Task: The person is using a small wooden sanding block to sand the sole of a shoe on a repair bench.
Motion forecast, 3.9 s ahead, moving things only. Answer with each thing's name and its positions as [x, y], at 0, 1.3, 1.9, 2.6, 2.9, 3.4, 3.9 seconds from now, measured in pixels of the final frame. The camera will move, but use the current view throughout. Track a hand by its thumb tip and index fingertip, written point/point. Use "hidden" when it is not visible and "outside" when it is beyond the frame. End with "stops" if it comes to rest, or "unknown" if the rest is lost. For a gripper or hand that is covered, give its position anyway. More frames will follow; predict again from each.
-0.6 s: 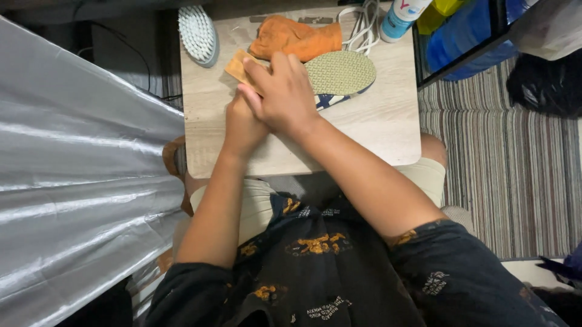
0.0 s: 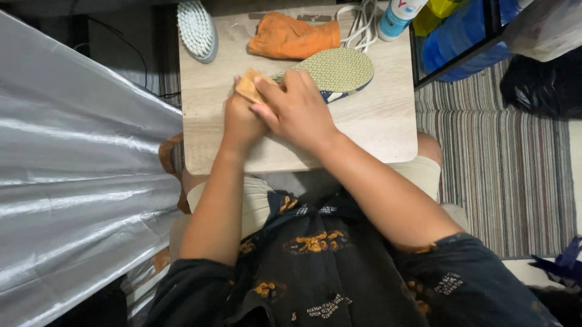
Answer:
small wooden block brush: [256, 90] [255, 71] [276, 64] [335, 103] [316, 76] [302, 38] [362, 90]
navy and white sneaker with tan sole: [316, 78] [316, 75] [312, 78] [311, 83] [312, 84] [303, 90] [279, 105]
left hand: [277, 105]/[262, 78] [265, 92]/[262, 82] [286, 109]/[267, 82] [295, 117]/[269, 72] [292, 116]/[274, 78] [285, 120]/[268, 83] [254, 139]/[238, 92]
right hand: [255, 107]/[259, 83] [249, 85]/[257, 62] [273, 84]/[280, 59] [329, 115]/[340, 92] [311, 92]/[320, 74] [301, 54]/[311, 32] [364, 100]/[372, 78]

